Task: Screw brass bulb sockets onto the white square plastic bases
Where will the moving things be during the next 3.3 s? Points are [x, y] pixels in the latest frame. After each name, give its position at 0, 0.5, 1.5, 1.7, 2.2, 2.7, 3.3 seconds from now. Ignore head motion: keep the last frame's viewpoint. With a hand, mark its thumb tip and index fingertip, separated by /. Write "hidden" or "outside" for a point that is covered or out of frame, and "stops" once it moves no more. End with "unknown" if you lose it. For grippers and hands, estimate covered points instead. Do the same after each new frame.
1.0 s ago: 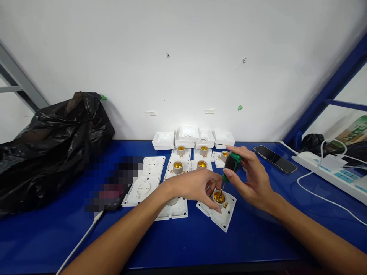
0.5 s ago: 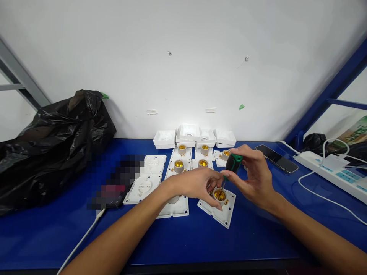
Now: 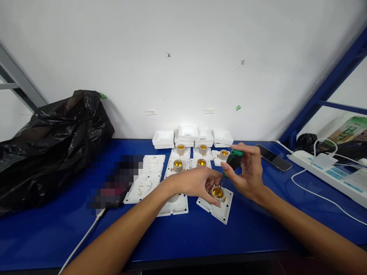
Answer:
right hand: [221, 163]/[230, 148] [237, 155]/[229, 144] [226, 164]/[235, 150] [230, 164]/[231, 148] [227, 167]/[230, 150] stops

